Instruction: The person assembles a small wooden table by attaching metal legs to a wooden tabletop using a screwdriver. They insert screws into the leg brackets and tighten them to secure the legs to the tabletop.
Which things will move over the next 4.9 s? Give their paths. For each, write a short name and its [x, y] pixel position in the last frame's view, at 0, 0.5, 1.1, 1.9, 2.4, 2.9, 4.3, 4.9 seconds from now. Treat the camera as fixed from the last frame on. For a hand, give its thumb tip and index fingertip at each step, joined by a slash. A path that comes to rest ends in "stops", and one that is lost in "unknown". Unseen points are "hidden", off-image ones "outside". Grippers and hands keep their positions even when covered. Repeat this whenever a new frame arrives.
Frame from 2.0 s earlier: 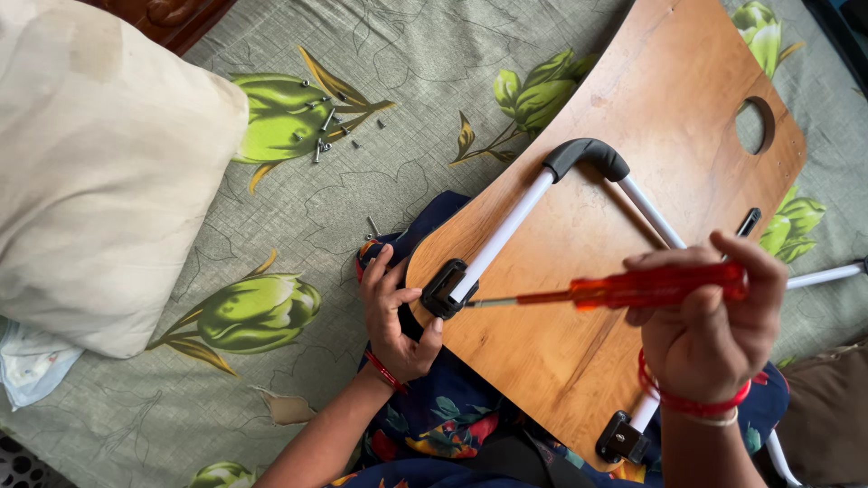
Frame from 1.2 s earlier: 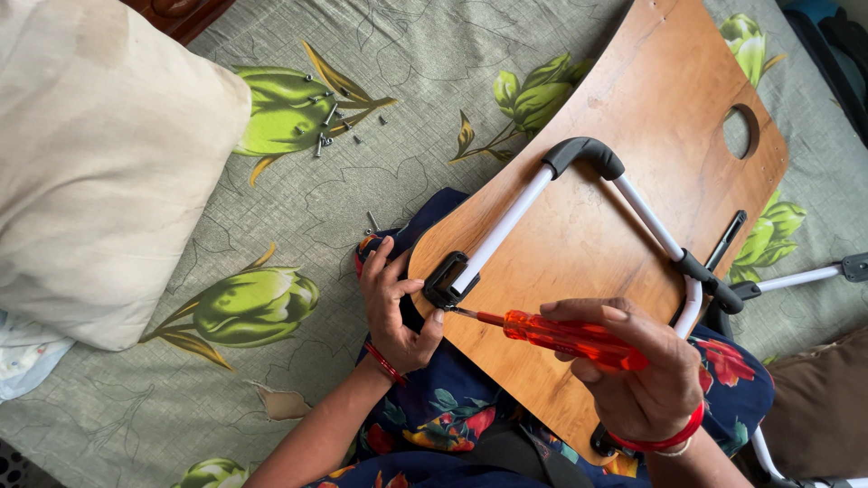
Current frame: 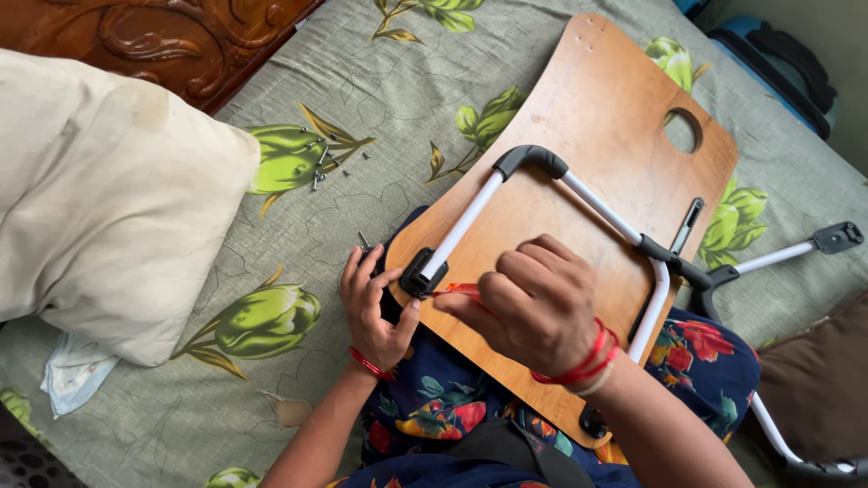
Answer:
red-handled screwdriver: [468, 293] [467, 311] [447, 296] [467, 285] [479, 291] [481, 287] [474, 270] hidden
left hand: [416, 299]/[397, 271] [411, 300]/[398, 269] [447, 313]/[424, 278] [467, 300]/[453, 265] [476, 317]/[457, 266] [470, 310]/[469, 273] [470, 299]/[454, 264] [475, 297]/[450, 290]
right hand: [438, 306]/[494, 297] [473, 330]/[461, 305] [423, 331]/[428, 251] [460, 322]/[485, 267] [459, 319]/[481, 286] [501, 331]/[480, 308] [495, 322]/[478, 290] [456, 300]/[464, 274]

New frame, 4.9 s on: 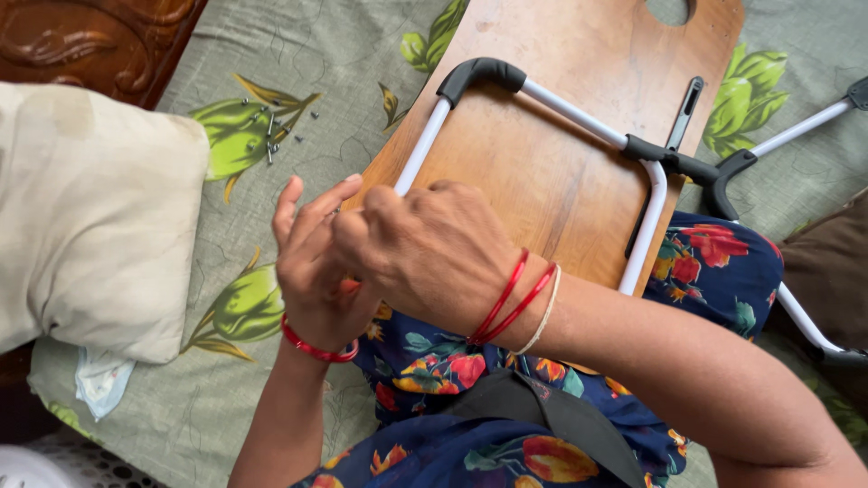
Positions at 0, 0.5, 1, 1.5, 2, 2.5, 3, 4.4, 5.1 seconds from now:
left hand: [399, 251]/[375, 248] [399, 247]/[387, 225] [395, 260]/[387, 229] [392, 255]/[384, 221] [401, 254]/[396, 226] [375, 263]/[355, 211] [377, 251]/[340, 200] [382, 254]/[326, 192] [380, 249]/[326, 193]
right hand: [371, 258]/[373, 229] [374, 279]/[393, 249] [367, 284]/[360, 238] [353, 270]/[357, 237] [393, 277]/[416, 275] [413, 324]/[422, 296] [379, 266]/[403, 262] [373, 290]/[392, 275] [372, 265]/[391, 258]

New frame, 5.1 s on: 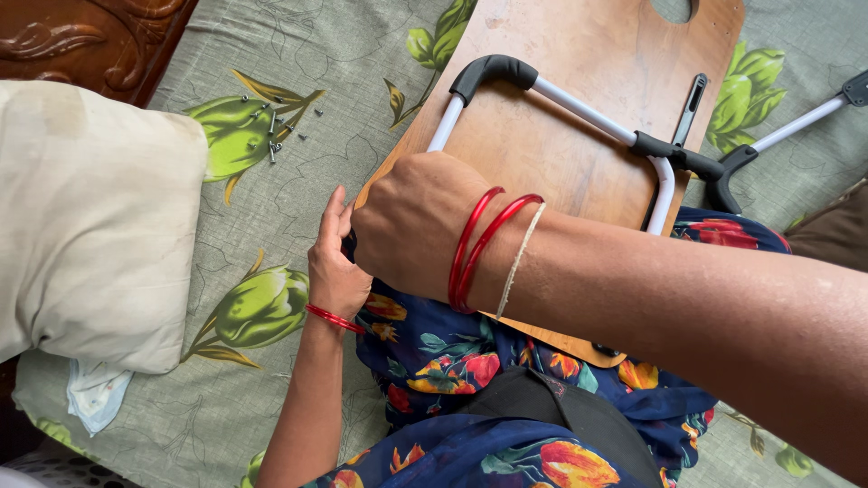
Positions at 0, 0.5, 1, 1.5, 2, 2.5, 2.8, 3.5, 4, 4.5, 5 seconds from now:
red-handled screwdriver: hidden hidden [347, 128] [341, 103] [350, 98] [404, 136] [444, 162] [499, 182] [478, 194] [472, 189] [526, 133]
small metal screw: [319, 111] [319, 111] [319, 111] [322, 116] [327, 115] [334, 147] [341, 157] [375, 166] [365, 166] [361, 166] [395, 146]
left hand: [394, 244]/[338, 186] [384, 241]/[343, 183] [352, 221]/[335, 190] [326, 198]/[322, 184] [316, 192]/[313, 179] [301, 141]/[322, 143] [314, 151]/[337, 156] [364, 156]/[385, 170] [352, 155]/[373, 169] [344, 158]/[368, 167] [388, 219]/[358, 183]
right hand: [399, 256]/[418, 250] [420, 242]/[429, 241] [399, 124]/[379, 110] [359, 111]/[345, 102] [369, 97]/[356, 94] [440, 153]/[424, 122] [487, 183]/[468, 149] [540, 200]/[524, 167] [523, 220]/[503, 202] [511, 221]/[498, 193] [560, 145]/[576, 109]

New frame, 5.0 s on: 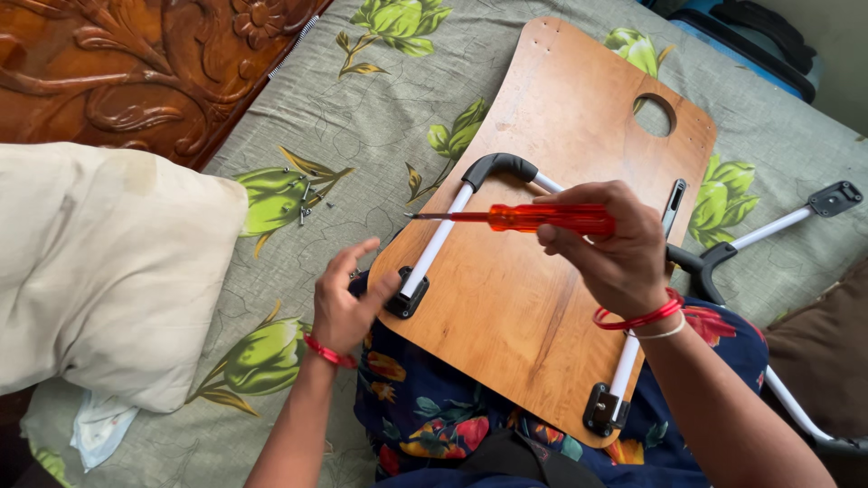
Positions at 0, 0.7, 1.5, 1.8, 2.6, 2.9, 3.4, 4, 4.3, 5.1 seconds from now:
red-handled screwdriver: [518, 217] [508, 197] [457, 191] [463, 191] [426, 202] [424, 207] [411, 212] [419, 241] [435, 242] [455, 245]
wooden tabletop with attached metal leg: [563, 230] [573, 232] [572, 211] [578, 210] [579, 209] [580, 208] [577, 216] [578, 232] stops
small metal screw: [408, 216] [394, 223] [347, 204] [360, 212] [335, 206] [335, 211] [324, 217] hidden hidden hidden
left hand: [395, 277]/[372, 243] [403, 290]/[382, 247] [405, 274]/[390, 243] [407, 281]/[394, 247] [408, 279]/[397, 248] [407, 280]/[397, 248] [401, 281]/[393, 254] [445, 253]/[429, 223] [458, 256]/[448, 228] [474, 270]/[453, 227]
right hand: [545, 229]/[558, 202] [548, 182]/[561, 137] [489, 182]/[496, 129] [495, 170]/[504, 125] [451, 208]/[436, 155] [447, 214]/[433, 164] [448, 204]/[425, 184] [406, 231]/[451, 220] [456, 243]/[431, 220] [449, 244]/[466, 226]

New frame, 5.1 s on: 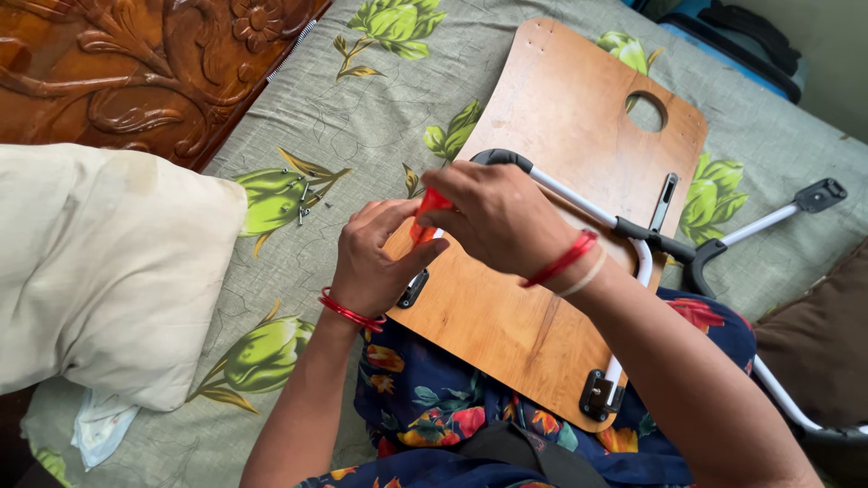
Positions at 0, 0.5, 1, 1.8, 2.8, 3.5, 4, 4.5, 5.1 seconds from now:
red-handled screwdriver: [426, 221] [427, 221] [422, 222] [426, 229] [430, 233] [429, 239] [433, 233] [432, 238] [429, 243]
left hand: [446, 246]/[426, 206] [441, 235]/[426, 210] [445, 226]/[428, 199] [450, 232]/[435, 206] [448, 244]/[439, 217] [454, 242]/[438, 204] [451, 238]/[439, 210] [434, 236]/[428, 217] [450, 246]/[438, 222]
right hand: [418, 219]/[435, 202] [449, 224]/[420, 206] [410, 201]/[442, 193] [410, 204]/[449, 198] [447, 235]/[438, 222] [454, 240]/[441, 217] [451, 231]/[433, 213] [409, 231]/[409, 203] [450, 245]/[451, 234]

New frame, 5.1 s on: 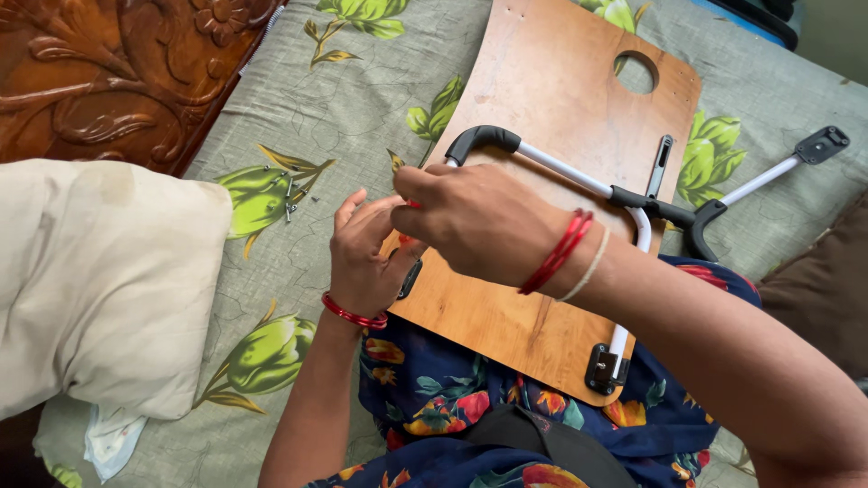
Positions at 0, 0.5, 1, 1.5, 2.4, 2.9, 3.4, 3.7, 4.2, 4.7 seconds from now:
red-handled screwdriver: [406, 237] [405, 237] [404, 236] [397, 235] [386, 232] [379, 229] [376, 233] [379, 237] [377, 240] [367, 243]
wooden tabletop with attached metal leg: [548, 195] [548, 195] [548, 195] [548, 195] [497, 198] [501, 193] [495, 198] [502, 195] stops
left hand: [430, 239]/[415, 214] [424, 245]/[413, 220] [418, 240]/[406, 217] [344, 228]/[374, 207] [342, 194]/[381, 170] [317, 190]/[380, 169] [336, 198]/[384, 175] [336, 195]/[388, 176] [328, 198]/[384, 180] [328, 199]/[380, 182]
right hand: [425, 238]/[424, 227] [405, 244]/[413, 223] [413, 218]/[418, 208] [394, 233]/[413, 234] [408, 234]/[395, 217] [397, 223]/[401, 217] [384, 236]/[393, 224] [402, 234]/[407, 224] [403, 235]/[403, 233] [390, 242]/[391, 239]

